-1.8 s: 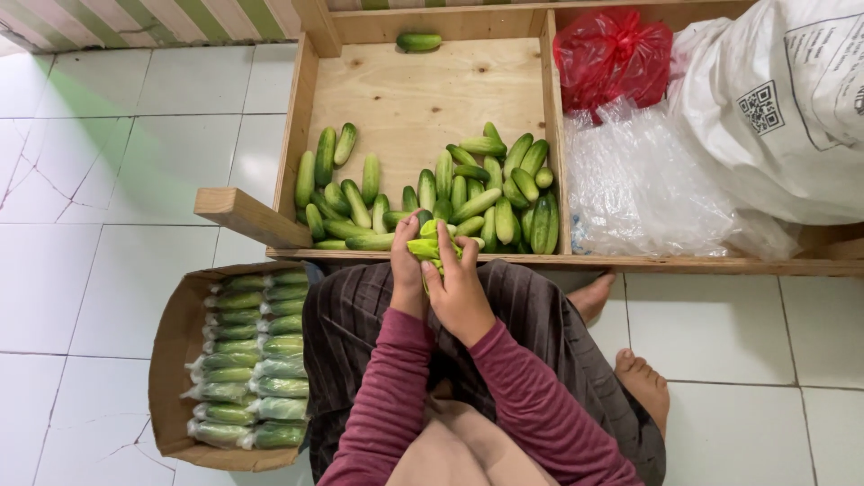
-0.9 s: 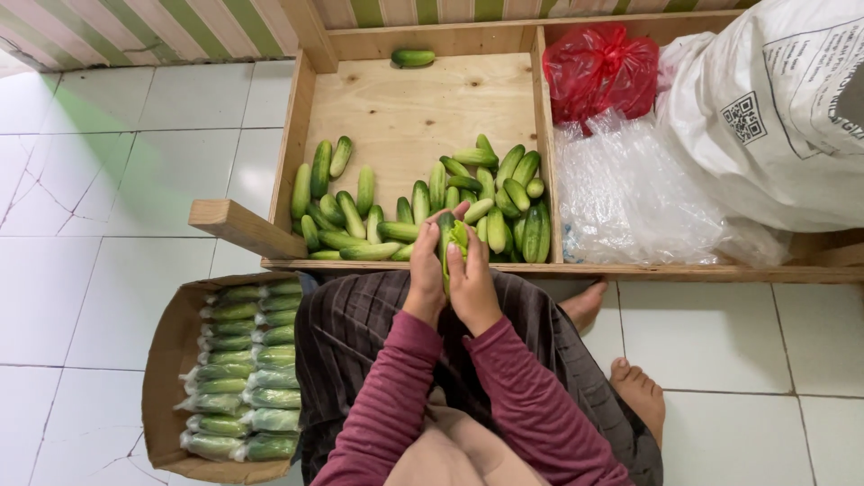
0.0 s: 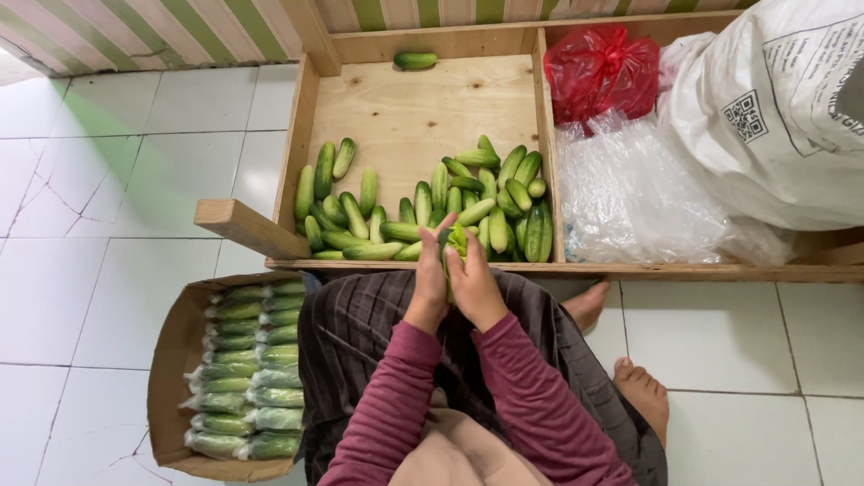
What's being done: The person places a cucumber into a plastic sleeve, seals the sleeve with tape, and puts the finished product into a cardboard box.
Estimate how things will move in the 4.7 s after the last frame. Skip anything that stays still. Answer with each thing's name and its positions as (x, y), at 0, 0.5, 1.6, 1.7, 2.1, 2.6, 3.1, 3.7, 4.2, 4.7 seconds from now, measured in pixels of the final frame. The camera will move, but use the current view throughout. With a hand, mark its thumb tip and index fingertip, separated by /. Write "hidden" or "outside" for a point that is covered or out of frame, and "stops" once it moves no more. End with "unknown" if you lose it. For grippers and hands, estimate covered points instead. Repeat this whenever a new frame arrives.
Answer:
green cucumber: (447, 259) (454, 270) (434, 269) (443, 269) (428, 262) (442, 274) (444, 273) (418, 264) (463, 273) (435, 279)
lime green cloth: (458, 240) (466, 234) (437, 244) (453, 238) (435, 256) (450, 240) (453, 242) (426, 265) (469, 243) (437, 256)
left hand: (413, 228)/(442, 212) (444, 236)/(444, 217) (424, 237)/(433, 225) (439, 242)/(443, 231) (419, 230)/(427, 230) (436, 240)/(447, 232) (433, 232)/(450, 214) (377, 240)/(391, 221) (425, 237)/(435, 210) (412, 237)/(425, 218)
right hand: (450, 248)/(461, 227) (457, 236)/(460, 233) (434, 259)/(441, 227) (447, 249)/(457, 217) (427, 274)/(435, 238) (443, 251)/(457, 220) (444, 251)/(456, 222) (422, 282)/(430, 249) (461, 247)/(465, 235) (427, 263)/(434, 244)

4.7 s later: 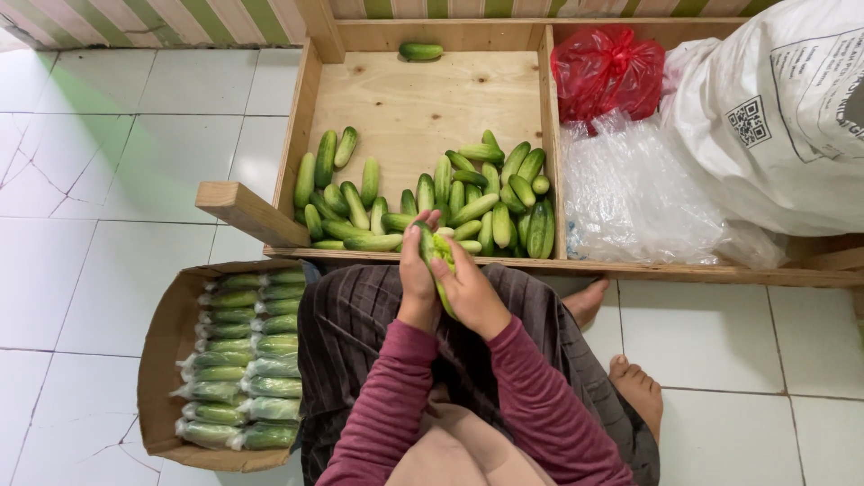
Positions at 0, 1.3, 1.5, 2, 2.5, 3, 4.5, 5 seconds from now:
green cucumber: (439, 271) (462, 273) (437, 270) (455, 268) (431, 265) (435, 273) (582, 283) (582, 286)
lime green cloth: (443, 248) (472, 231) (442, 250) (462, 242) (440, 259) (446, 259) (521, 231) (521, 231)
left hand: (417, 228)/(429, 210) (454, 242)/(463, 224) (426, 236)/(422, 225) (444, 242)/(450, 232) (417, 233)/(412, 225) (417, 230)/(408, 225) (618, 221)/(613, 203) (585, 223)/(607, 190)
right hand: (434, 254)/(439, 236) (470, 238)/(468, 223) (440, 262)/(440, 237) (459, 244)/(457, 226) (432, 270)/(436, 249) (433, 263)/(434, 252) (581, 286)/(577, 279) (581, 290)/(579, 282)

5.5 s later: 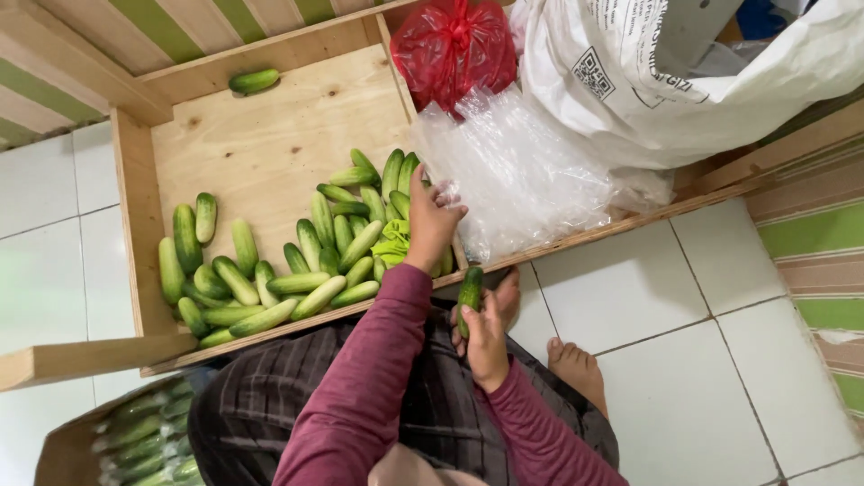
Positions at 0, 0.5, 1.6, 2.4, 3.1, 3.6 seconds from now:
green cucumber: (468, 300) (517, 295) (383, 371) (330, 430) (270, 440) (322, 432)
clear plastic sleeve: (439, 162) (408, 307) (329, 450) (335, 482) (302, 472) (341, 406)
left hand: (466, 213)/(415, 166) (415, 347)/(377, 264) (336, 413)/(323, 410) (359, 454)/(342, 403) (277, 427)/(284, 400) (359, 449)/(342, 380)
right hand: (466, 306)/(465, 293) (483, 285)/(498, 280) (352, 387)/(382, 335) (310, 467)/(364, 377) (290, 478)/(306, 374) (304, 434)/(310, 432)

